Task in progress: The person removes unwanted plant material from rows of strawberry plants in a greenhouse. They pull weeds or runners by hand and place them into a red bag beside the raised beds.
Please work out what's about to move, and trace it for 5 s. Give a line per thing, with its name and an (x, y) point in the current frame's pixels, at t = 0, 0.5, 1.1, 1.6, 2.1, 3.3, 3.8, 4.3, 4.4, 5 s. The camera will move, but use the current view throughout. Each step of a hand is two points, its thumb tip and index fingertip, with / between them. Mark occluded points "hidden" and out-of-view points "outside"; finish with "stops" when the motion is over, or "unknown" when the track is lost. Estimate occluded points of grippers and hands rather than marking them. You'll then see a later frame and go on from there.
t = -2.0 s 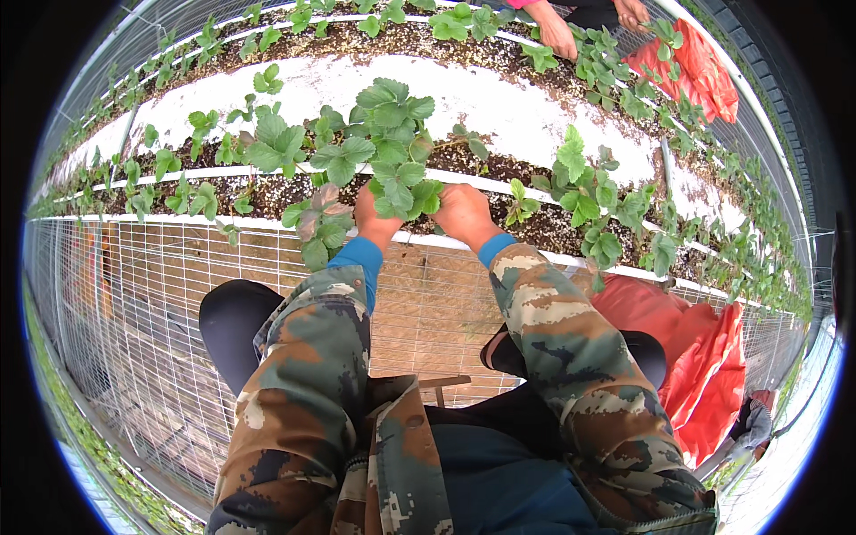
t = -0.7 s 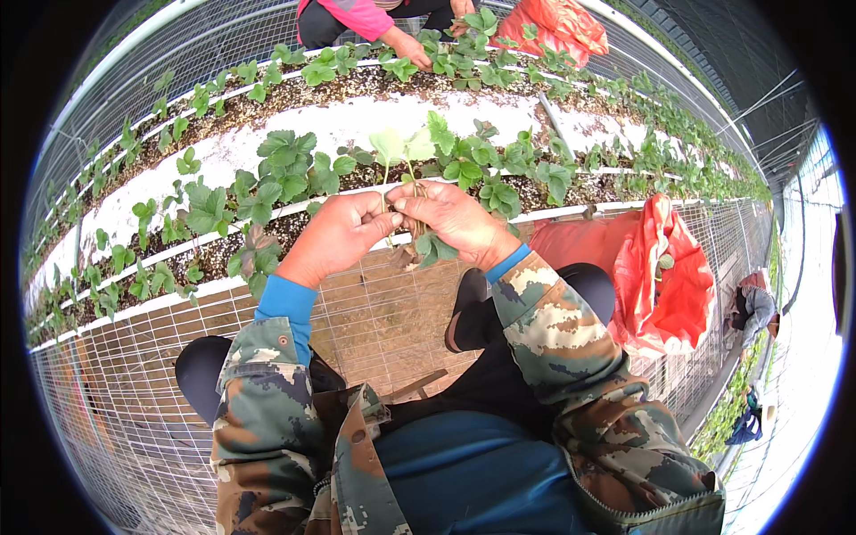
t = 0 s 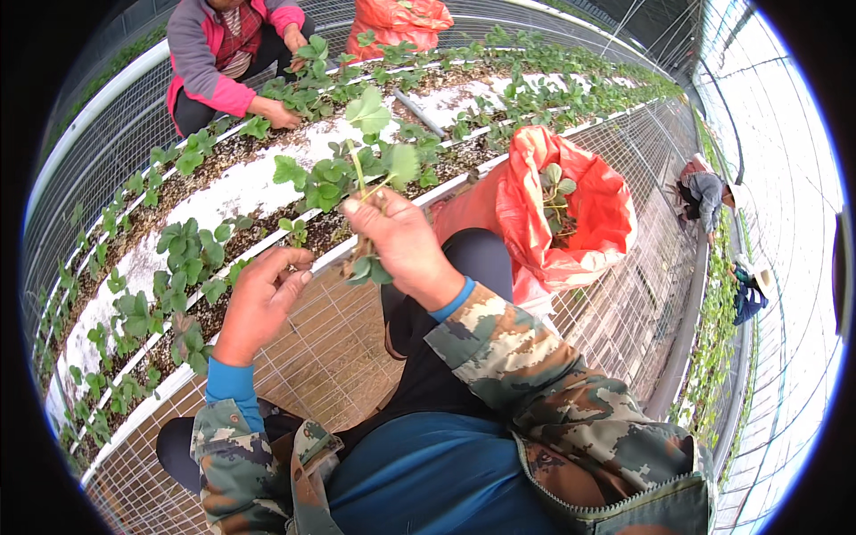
bunch of strawberry leaves with dry stalks: (370, 187) (555, 199) hidden hidden hidden hidden hidden hidden hidden hidden
bunch of green strawberry leaves: hidden hidden hidden (217, 271) (258, 242) (242, 229) (258, 230) (278, 226) (260, 227) (231, 225)
left hand: (303, 273)/(305, 258) (218, 282)/(223, 285) (204, 308)/(203, 307) (224, 297)/(221, 308) (248, 293)/(249, 284) (257, 304)/(251, 298) (255, 295)/(240, 288) (251, 289)/(242, 293) (251, 293)/(242, 296) (224, 301)/(221, 301)
right hand: (352, 203)/(349, 211) (590, 182)/(598, 177) (245, 250)/(246, 249) (236, 290)/(238, 282) (257, 255)/(255, 251) (249, 267)/(253, 266) (247, 265)/(253, 267) (262, 255)/(266, 261) (249, 252)/(252, 259) (231, 253)/(248, 259)

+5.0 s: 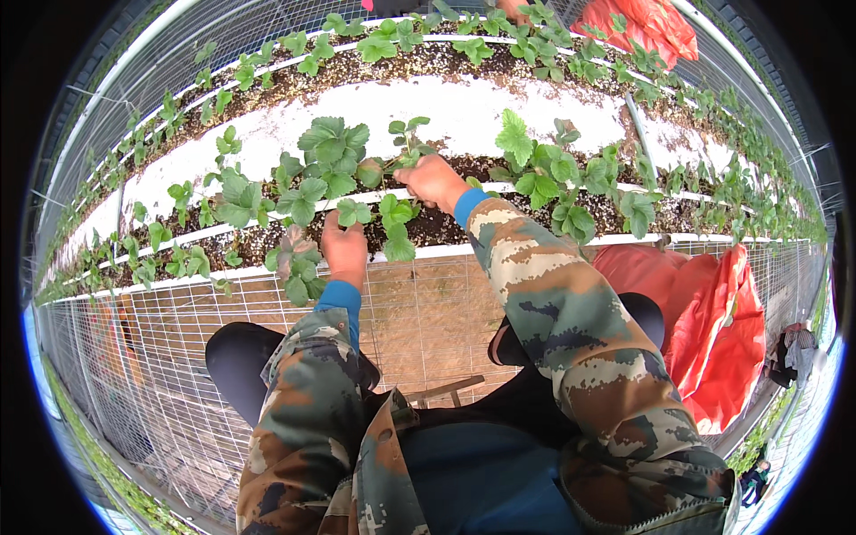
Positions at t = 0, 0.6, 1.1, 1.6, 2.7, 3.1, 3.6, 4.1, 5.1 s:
bunch of green strawberry leaves: (408, 144) (387, 122) (389, 118) (400, 132) (355, 133) (427, 107) (365, 121) (363, 126) (355, 198)
left hand: (358, 215)/(353, 212) (345, 200)/(340, 187) (347, 193)/(337, 177) (334, 196)/(323, 188) (347, 187)/(334, 180) (367, 178)/(359, 171) (350, 188)/(338, 181) (331, 208)/(321, 213) (362, 227)/(363, 219)
right hand: (394, 174)/(411, 190) (364, 158)/(380, 171) (364, 147)/(362, 160) (374, 152)/(371, 164) (348, 170)/(352, 167) (381, 138)/(378, 149) (360, 176)/(364, 179) (357, 179)/(361, 177) (346, 218)/(345, 213)

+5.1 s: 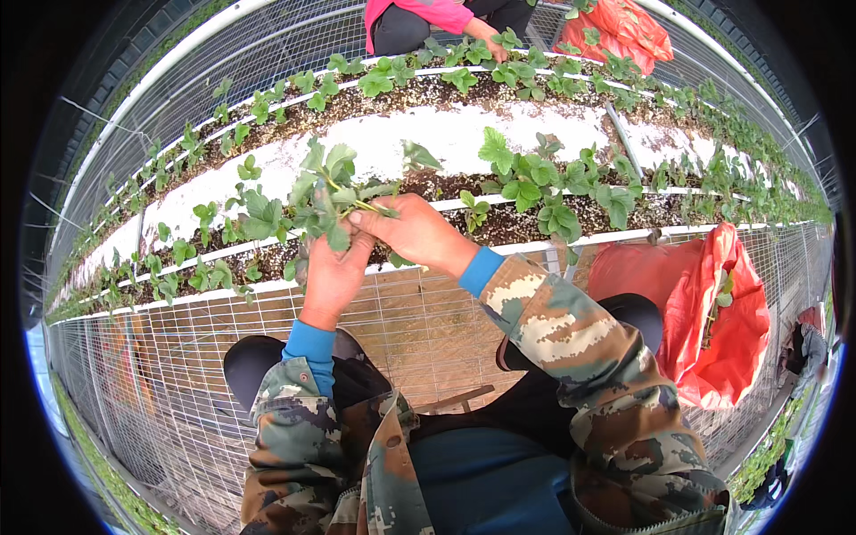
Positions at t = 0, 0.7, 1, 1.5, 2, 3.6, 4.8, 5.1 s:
bunch of green strawberry leaves: (364, 198) (724, 308) (724, 308) hidden hidden hidden hidden hidden
strawberry leaf sprig: hidden (339, 180) (339, 180) (325, 176) (316, 180) (341, 165) hidden hidden
left hand: (372, 230)/(372, 225) (367, 204)/(365, 206) (355, 230)/(346, 215) (364, 203)/(363, 206) (358, 206)/(356, 214) (367, 188)/(374, 192) (381, 249)/(374, 247) (394, 225)/(383, 213)
right hand: (358, 220)/(357, 219) (764, 327)/(777, 317) (502, 190)/(497, 184) (374, 206)/(372, 200) (381, 205)/(375, 202) (377, 171)/(371, 171) (445, 262)/(451, 251) (431, 233)/(424, 207)

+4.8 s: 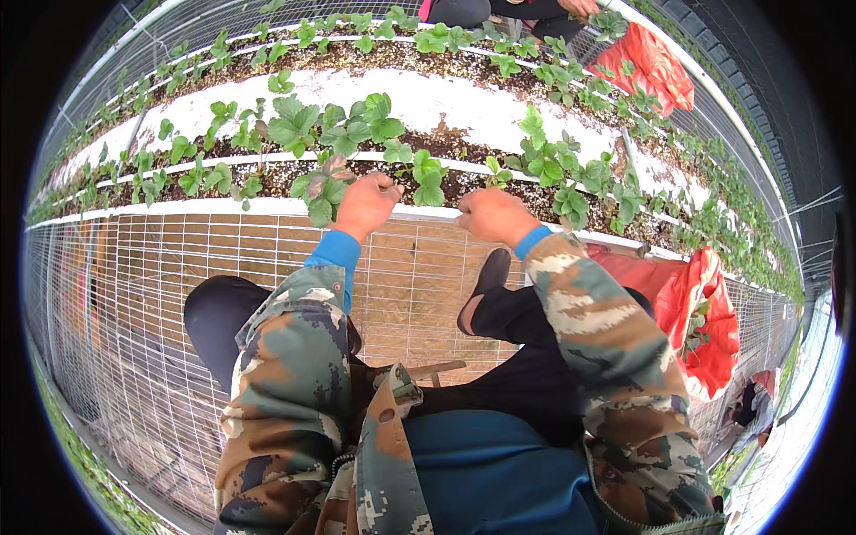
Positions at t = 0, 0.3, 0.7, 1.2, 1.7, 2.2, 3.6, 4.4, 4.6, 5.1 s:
left hand: (397, 189)/(388, 187) (416, 169)/(408, 156) (406, 180)/(406, 183) (407, 205)/(408, 203) (408, 188)/(406, 202) (417, 201)/(415, 206) (404, 190)/(403, 198) (327, 209)/(327, 216) (341, 208)/(337, 218) (329, 211)/(324, 193)
right hand: (460, 217)/(466, 209) (448, 189)/(448, 162) (445, 188)/(438, 164) (433, 155)/(425, 148) (434, 206)/(425, 203) (461, 211)/(463, 210) (418, 163)/(420, 159) (348, 153)/(345, 153) (359, 159)/(356, 156) (334, 158)/(340, 166)

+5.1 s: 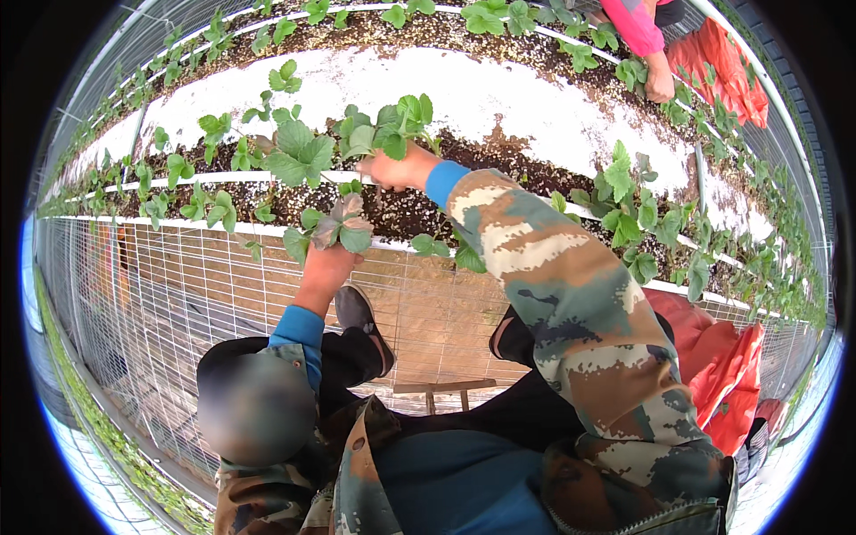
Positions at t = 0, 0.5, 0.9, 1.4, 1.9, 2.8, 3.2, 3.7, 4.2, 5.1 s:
bunch of pale green strawberry leaves: (374, 138) (436, 147) (406, 253) (402, 298) (422, 286) (423, 285) (429, 287) (434, 281) (319, 239) (383, 247)
withered reddish-brown leaf: (342, 225) (342, 225) (342, 225) (361, 223) (377, 152) (391, 255) (399, 237) hidden hidden hidden
large green strawberry leaf: (300, 154) (300, 154) (300, 154) (300, 154) (300, 154) (300, 154) (300, 154) (300, 154) (299, 157) (398, 109)
left hand: (357, 235)/(351, 212) (366, 230)/(361, 226) (396, 255)/(412, 271) (408, 304)/(407, 319) (445, 305)/(429, 309) (433, 310)/(412, 316) (435, 313)/(415, 314) (442, 300)/(425, 305) (337, 245)/(363, 255) (418, 269)/(401, 256)
right hand: (361, 169)/(369, 177) (410, 185)/(411, 189) (386, 309)/(387, 312) (380, 208)/(371, 216) (391, 181)/(388, 187) (377, 201)/(379, 210) (378, 202)/(378, 206) (434, 187)/(438, 185) (347, 243)/(350, 247) (383, 161)/(390, 166)

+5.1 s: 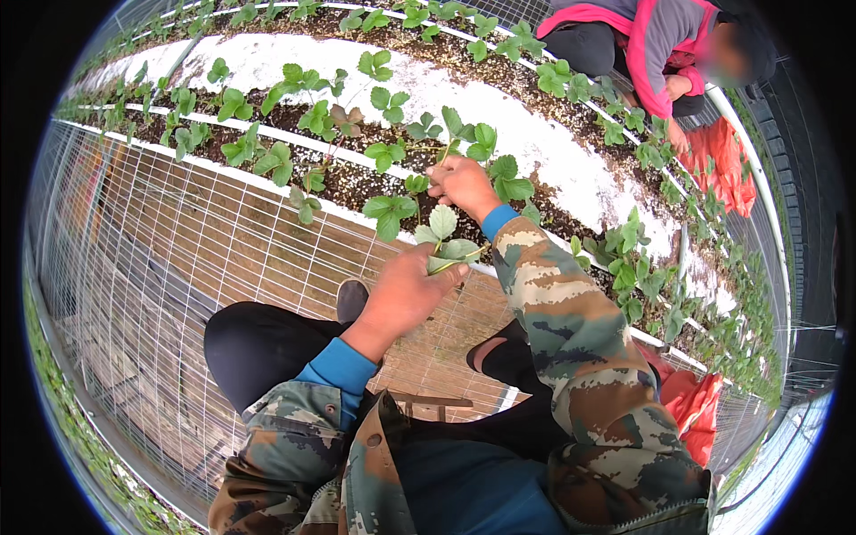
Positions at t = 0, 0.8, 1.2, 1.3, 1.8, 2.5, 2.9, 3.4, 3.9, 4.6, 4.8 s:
bunch of pale green strawberry leaves: (445, 241) (379, 153) (359, 154) (373, 174) (356, 155) (331, 118) (332, 113) (323, 115) (337, 113) (372, 141) (374, 146)
large green strawberry leaf: (459, 130) (395, 115) (370, 128) (421, 196) hidden hidden hidden hidden hidden hidden hidden
long-stemmed dark green strawberry leaf: (436, 240) (436, 240) (436, 240) (436, 240) (436, 240) (436, 240) (436, 240) (436, 240) (472, 150) (464, 216) (484, 147)
left hand: (466, 269)/(443, 257) (406, 179)/(383, 178) (383, 183)/(366, 184) (383, 200)/(364, 200) (367, 183)/(362, 199) (351, 143)/(369, 142) (364, 135)/(381, 137) (354, 130)/(369, 140) (368, 126)/(379, 146) (389, 171)/(372, 171) (406, 172)/(384, 169)
right hand: (429, 171)/(431, 177) (418, 205)/(411, 188) (412, 209)/(413, 196) (412, 202)/(414, 185) (434, 185)/(430, 176) (442, 197)/(437, 182) (424, 196)/(428, 197) (417, 208)/(421, 203) (421, 190)/(429, 192) (416, 215)/(415, 212) (421, 208)/(426, 209)

